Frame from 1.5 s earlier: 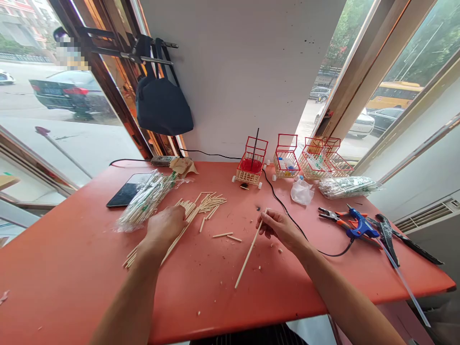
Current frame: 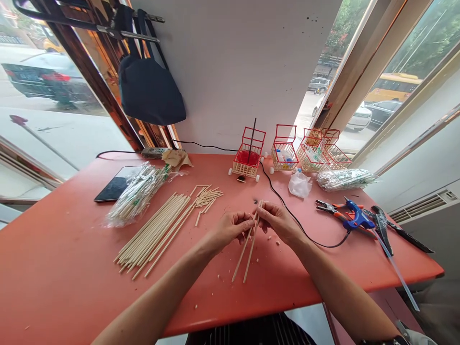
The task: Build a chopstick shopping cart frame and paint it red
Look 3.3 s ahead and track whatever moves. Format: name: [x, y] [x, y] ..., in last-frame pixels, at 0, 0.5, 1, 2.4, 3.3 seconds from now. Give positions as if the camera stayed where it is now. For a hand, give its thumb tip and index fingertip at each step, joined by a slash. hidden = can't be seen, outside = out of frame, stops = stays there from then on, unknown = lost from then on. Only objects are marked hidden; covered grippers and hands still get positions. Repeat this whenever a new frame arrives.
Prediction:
wooden chopstick: [253, 241] [266, 219] [266, 224] [262, 230] [264, 224]
wooden chopstick: [244, 245] [264, 219] [264, 224] [260, 230] [262, 224]
left hand: [261, 222]/[253, 228] [264, 229]/[265, 232] [268, 230]/[265, 233] [266, 241]/[260, 248] [261, 235]/[258, 243]
right hand: [255, 208]/[257, 218] [269, 205]/[273, 216] [268, 197]/[269, 208] [271, 197]/[269, 191] [275, 201]/[266, 202]

